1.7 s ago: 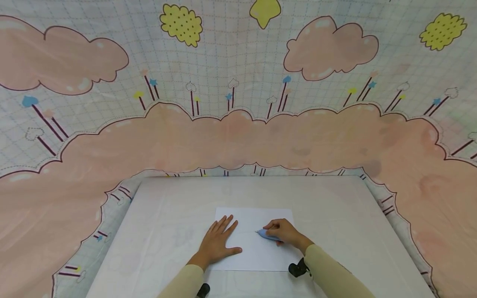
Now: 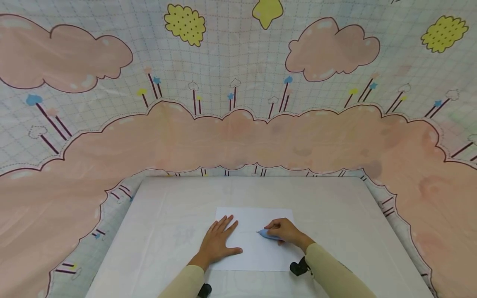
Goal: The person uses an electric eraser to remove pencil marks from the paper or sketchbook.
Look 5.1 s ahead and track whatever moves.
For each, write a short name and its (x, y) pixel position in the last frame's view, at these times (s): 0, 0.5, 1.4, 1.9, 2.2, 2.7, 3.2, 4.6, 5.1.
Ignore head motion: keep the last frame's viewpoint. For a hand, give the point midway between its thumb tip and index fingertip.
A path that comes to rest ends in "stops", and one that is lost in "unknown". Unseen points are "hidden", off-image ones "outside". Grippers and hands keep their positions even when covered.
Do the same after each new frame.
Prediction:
light blue electric eraser: (268, 234) (264, 235) (269, 235) (266, 235) (263, 235) (262, 234) (265, 233) (258, 237) (262, 236)
right hand: (260, 231) (258, 232) (262, 232) (258, 232) (256, 232) (254, 231) (258, 231) (250, 233) (255, 233)

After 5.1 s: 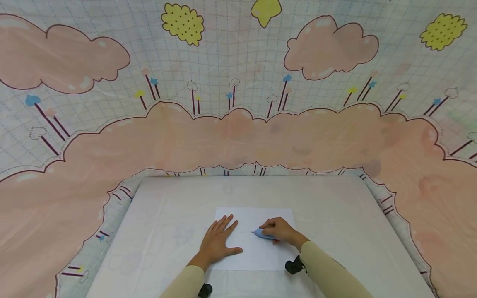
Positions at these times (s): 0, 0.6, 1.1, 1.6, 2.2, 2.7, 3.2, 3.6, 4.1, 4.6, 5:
right hand: (255, 232) (257, 230) (253, 230) (251, 230) (248, 230) (249, 231) (252, 231) (250, 231) (248, 230) stops

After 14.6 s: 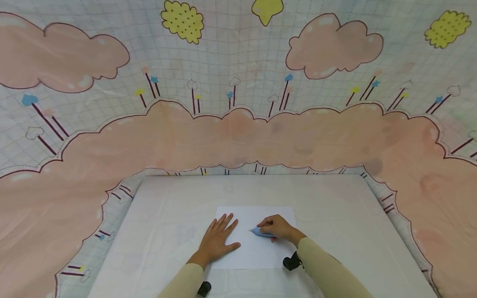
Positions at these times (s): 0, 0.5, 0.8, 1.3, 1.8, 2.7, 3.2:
light blue electric eraser: (261, 233) (270, 233) (273, 228) (296, 219) (311, 220) stops
right hand: (254, 229) (262, 230) (266, 224) (289, 220) (303, 218) stops

